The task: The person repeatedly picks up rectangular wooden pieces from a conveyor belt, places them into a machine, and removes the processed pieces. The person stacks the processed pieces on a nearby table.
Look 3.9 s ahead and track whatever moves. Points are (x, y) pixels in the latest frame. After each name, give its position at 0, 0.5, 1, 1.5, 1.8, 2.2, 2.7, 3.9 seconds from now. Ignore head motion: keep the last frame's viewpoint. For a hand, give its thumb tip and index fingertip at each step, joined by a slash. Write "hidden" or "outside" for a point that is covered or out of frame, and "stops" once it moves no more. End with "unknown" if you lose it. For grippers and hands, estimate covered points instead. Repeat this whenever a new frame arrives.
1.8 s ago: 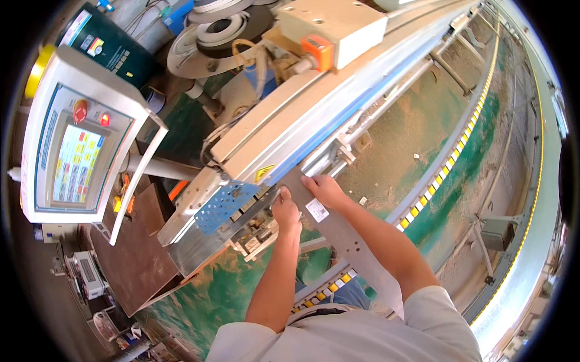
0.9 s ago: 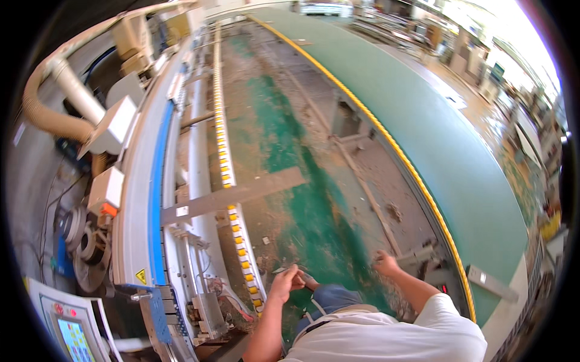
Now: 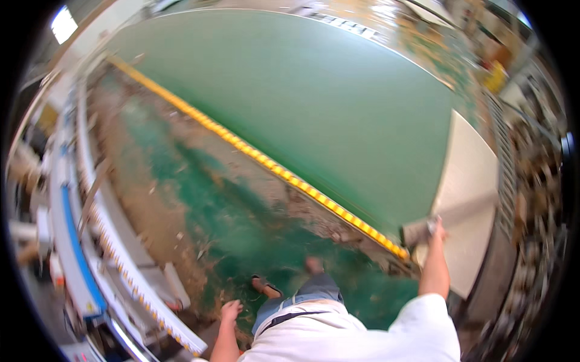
long narrow wooden strip with end label: (450, 218) (459, 188) (180, 287) (151, 314) (144, 308) (143, 317) (127, 316) (109, 238)
left hand: (238, 300)/(240, 301) (241, 267)/(243, 267) (139, 281)/(149, 278) (145, 334)/(147, 328) (139, 334)/(143, 329) (140, 336)/(144, 332) (138, 333)/(141, 330) (105, 290)/(110, 287)
right hand: (438, 219)/(444, 231) (441, 221)/(452, 219) (293, 289)/(266, 263) (190, 273)/(164, 265) (147, 285)/(132, 281) (132, 325)/(138, 319) (127, 323)/(136, 319) (93, 275)/(96, 272)

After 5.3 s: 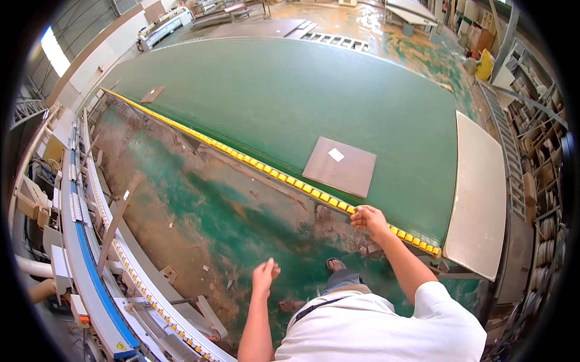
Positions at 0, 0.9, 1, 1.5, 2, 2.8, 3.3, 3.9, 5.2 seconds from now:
square brown panel with label: (340, 167) (340, 167) (425, 197) (402, 184) (237, 304) (194, 361) outside (153, 346) (117, 295)
left hand: (273, 261)/(277, 265) (361, 189)/(356, 186) (351, 190)/(345, 189) (291, 236)/(284, 234) (219, 338)/(230, 335) outside outside (174, 361)/(177, 358) (251, 313)/(257, 314)
right hand: (361, 208)/(356, 210) (447, 221)/(445, 228) (448, 218)/(447, 227) (428, 164)/(421, 172) (183, 307)/(186, 298) (176, 348)/(186, 348) (168, 348)/(178, 347) (145, 325)/(155, 325) (413, 217)/(411, 219)

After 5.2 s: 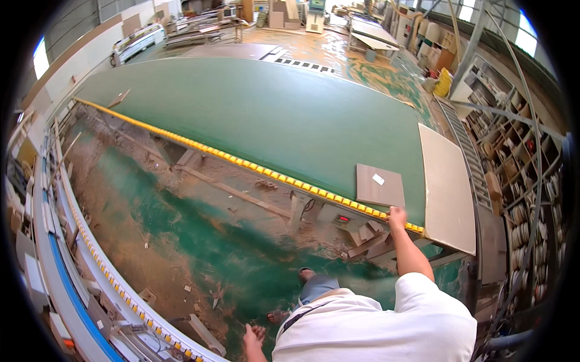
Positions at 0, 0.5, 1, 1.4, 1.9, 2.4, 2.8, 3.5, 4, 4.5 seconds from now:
square brown panel with label: (380, 186) (402, 209) (380, 171) (245, 298) outside outside outside (117, 348) (84, 317) (84, 317)
left hand: (249, 324)/(254, 326) (268, 309)/(269, 311) (291, 227)/(285, 226) (231, 318)/(237, 310) outside outside outside outside (159, 307)/(173, 306) (247, 328)/(254, 329)
right hand: (391, 207)/(389, 210) (420, 218)/(419, 226) (407, 169)/(402, 169) (245, 245)/(236, 244) outside outside (144, 356)/(152, 356) (130, 312)/(136, 315) (197, 241)/(201, 243) (262, 199)/(263, 191)

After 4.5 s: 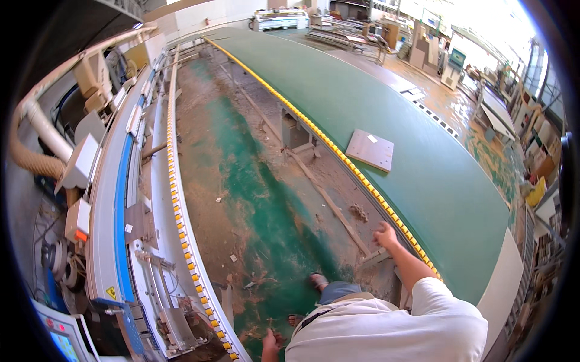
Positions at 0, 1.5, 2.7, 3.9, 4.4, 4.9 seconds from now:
brown panel with drilled holes: (370, 149) (445, 199) outside (135, 299) (120, 280) (120, 280)
left hand: (274, 326)/(278, 330) (429, 197)/(419, 190) outside (162, 328)/(165, 325) (160, 304)/(165, 300) outside
right hand: (376, 232)/(378, 224) (429, 236)/(426, 240) (190, 329)/(196, 331) (155, 267)/(161, 271) (178, 290)/(178, 289) (197, 348)/(184, 345)

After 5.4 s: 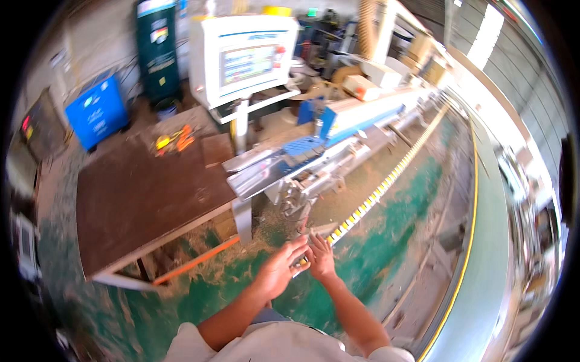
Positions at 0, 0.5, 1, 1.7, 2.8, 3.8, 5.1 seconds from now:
left hand: (278, 242)/(300, 244) (211, 340)/(205, 338) (215, 333)/(211, 331) (172, 347)/(170, 347) (165, 355)/(165, 356) (188, 338)/(186, 339) (186, 339)/(185, 342)
right hand: (304, 252)/(304, 243) outside outside outside outside outside outside

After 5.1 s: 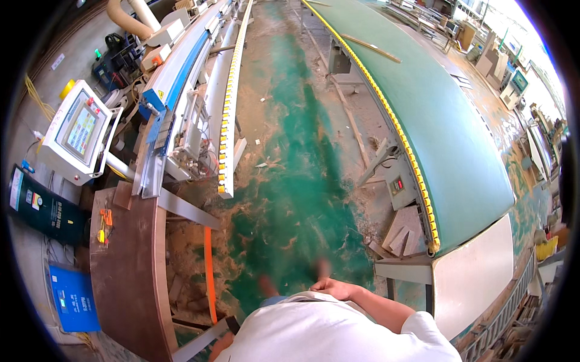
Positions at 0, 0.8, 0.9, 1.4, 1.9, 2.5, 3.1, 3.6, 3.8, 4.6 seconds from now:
long drilled wooden strip with central label: (372, 47) (372, 47) (372, 47) (372, 47) (372, 47) (372, 47) (372, 47) (506, 182) (514, 176) (262, 281)
left hand: (248, 319)/(253, 323) (257, 309)/(261, 314) (254, 319)/(257, 323) (239, 292)/(242, 297) (239, 291)/(241, 295) (266, 270)/(265, 273) (337, 209)/(333, 206) (416, 186)/(424, 172) (423, 194)/(431, 182) (201, 308)/(197, 294)
right hand: (312, 296)/(311, 301) (346, 299)/(350, 304) (338, 304)/(345, 307) (366, 317)/(361, 318) (357, 326)/(356, 332) (383, 266)/(381, 268) (448, 236)/(445, 237) (479, 247)/(478, 249) (482, 248)/(483, 247) (357, 226)/(344, 202)

